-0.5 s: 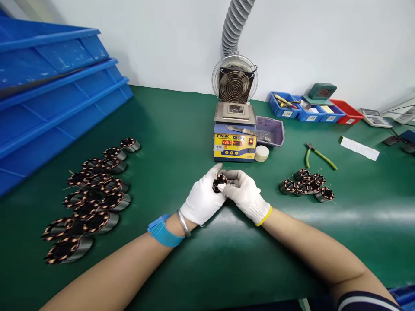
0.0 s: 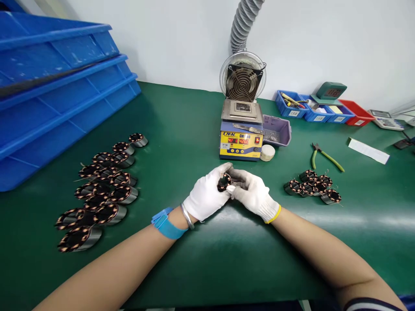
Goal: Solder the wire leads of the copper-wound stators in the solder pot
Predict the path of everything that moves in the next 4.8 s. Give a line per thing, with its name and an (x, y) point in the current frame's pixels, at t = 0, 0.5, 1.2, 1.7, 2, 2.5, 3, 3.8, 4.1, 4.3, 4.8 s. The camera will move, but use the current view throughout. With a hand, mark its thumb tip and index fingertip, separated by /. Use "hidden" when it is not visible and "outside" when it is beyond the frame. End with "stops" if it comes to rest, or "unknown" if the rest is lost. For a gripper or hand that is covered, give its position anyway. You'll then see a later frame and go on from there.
copper-wound stator: (224, 182) (226, 180) (237, 171) (239, 169) (237, 169) (235, 171) (237, 171) (249, 83) (248, 86) (249, 82) (202, 138)
left hand: (230, 186)/(230, 165) (225, 184)/(225, 163) (201, 157)/(208, 167) (221, 171)/(221, 166) (228, 184)/(231, 182) (228, 175)/(222, 182) (223, 178)/(221, 184) (225, 169)/(224, 172) (224, 168)/(225, 169) (224, 166)/(224, 162) (218, 163)/(206, 143)
right hand: (228, 186)/(226, 171) (230, 188)/(232, 167) (235, 178)/(237, 163) (238, 173)/(235, 160) (237, 175)/(235, 159) (232, 178)/(233, 161) (233, 177)/(235, 160) (252, 95)/(252, 86) (253, 98)/(252, 91) (252, 94)/(253, 86) (215, 142)/(220, 123)

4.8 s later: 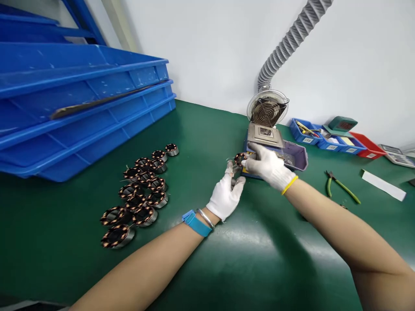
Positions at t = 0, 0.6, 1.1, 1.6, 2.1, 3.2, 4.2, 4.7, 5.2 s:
copper-wound stator: (241, 160) (262, 142) (277, 126) (280, 123) (339, 167) (356, 220) stops
copper-wound stator: (172, 149) (172, 149) (172, 149) (172, 149) (172, 149) (182, 153) (254, 199) (258, 199) (260, 198)
left hand: (243, 181)/(232, 161) (243, 184)/(231, 162) (245, 183)/(234, 164) (245, 183)/(235, 165) (236, 177)/(227, 160) (191, 160)/(186, 151) (258, 205)/(259, 188) (258, 210)/(253, 214) (261, 198)/(251, 205)
right hand: (244, 162)/(247, 145) (260, 146)/(262, 139) (273, 129)/(277, 129) (275, 125)/(279, 125) (335, 170)/(324, 166) (259, 234)/(249, 223) (259, 205)/(258, 191) (261, 207)/(262, 190) (261, 206)/(262, 190)

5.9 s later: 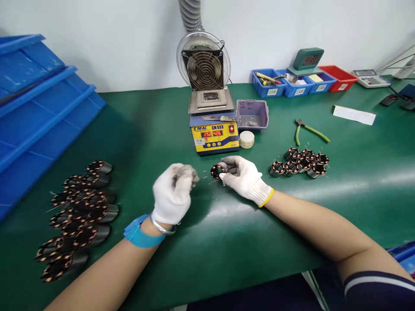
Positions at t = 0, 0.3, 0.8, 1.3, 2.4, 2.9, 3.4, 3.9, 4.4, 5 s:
copper-wound stator: (219, 170) (219, 169) (221, 167) (206, 63) (184, 148) (196, 137) (218, 84) (219, 81) (222, 75) (343, 171)
copper-wound stator: (99, 168) (99, 168) (99, 168) (99, 168) (99, 168) (99, 168) (99, 168) (99, 168) (99, 168) (117, 164)
left hand: (194, 173)/(194, 174) (202, 173)/(202, 176) (191, 172)/(192, 174) (214, 169)/(218, 170) (200, 163)/(197, 149) (207, 166)/(202, 149) (214, 167)/(207, 151) (215, 167)/(209, 152) (214, 166)/(209, 152) (216, 173)/(211, 157)
right hand: (220, 177)/(221, 163) (219, 176)/(222, 162) (222, 173)/(226, 158) (218, 85)/(213, 63) (192, 154)/(192, 132) (200, 140)/(201, 133) (219, 86)/(224, 79) (218, 85)/(224, 79) (224, 76)/(227, 78) (341, 172)/(336, 169)

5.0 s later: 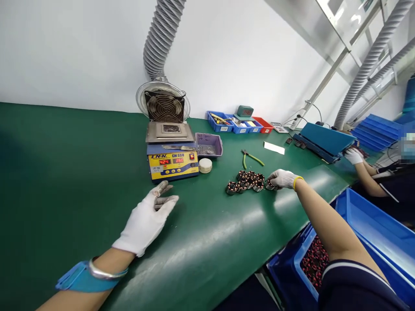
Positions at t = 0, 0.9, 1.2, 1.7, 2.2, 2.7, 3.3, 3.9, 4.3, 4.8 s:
copper-wound stator: (271, 183) (261, 184) stops
copper-wound stator: outside (55, 197) (176, 206) (173, 201) (178, 194) (180, 188) (166, 110) (162, 108) (140, 172) (151, 165)
left hand: (176, 197)/(168, 183) (82, 198)/(64, 191) (181, 208)/(174, 198) (175, 204)/(171, 185) (170, 203)/(160, 215) (140, 186)/(161, 193) (165, 186)/(171, 193) (169, 187)/(174, 189) (160, 188)/(148, 171) (170, 191)/(151, 173)
right hand: (271, 184)/(268, 183) (164, 236)/(151, 225) (177, 202)/(172, 195) (179, 204)/(174, 187) (181, 199)/(181, 183) (183, 193)/(184, 177) (173, 119)/(168, 109) (169, 117)/(165, 105) (148, 170)/(150, 152) (156, 163)/(157, 158)

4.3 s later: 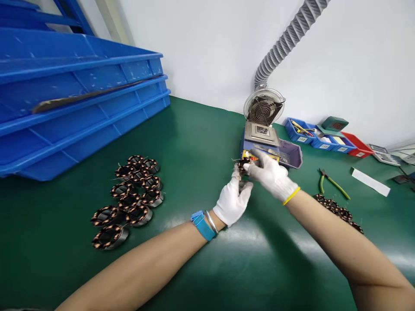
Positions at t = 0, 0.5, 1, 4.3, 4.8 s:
copper-wound stator: (244, 165) (253, 162) (270, 126) hidden (373, 226)
bunch of copper-wound stators: (131, 198) (131, 198) (131, 198) (160, 189) (213, 192)
left hand: (250, 183)/(242, 165) (252, 188)/(241, 167) (252, 188)/(245, 171) (161, 153)/(175, 157) (219, 165)/(215, 161)
right hand: (247, 165)/(249, 150) (253, 161)/(252, 156) (268, 125)/(270, 125) (244, 224)/(234, 214) (254, 210)/(247, 199)

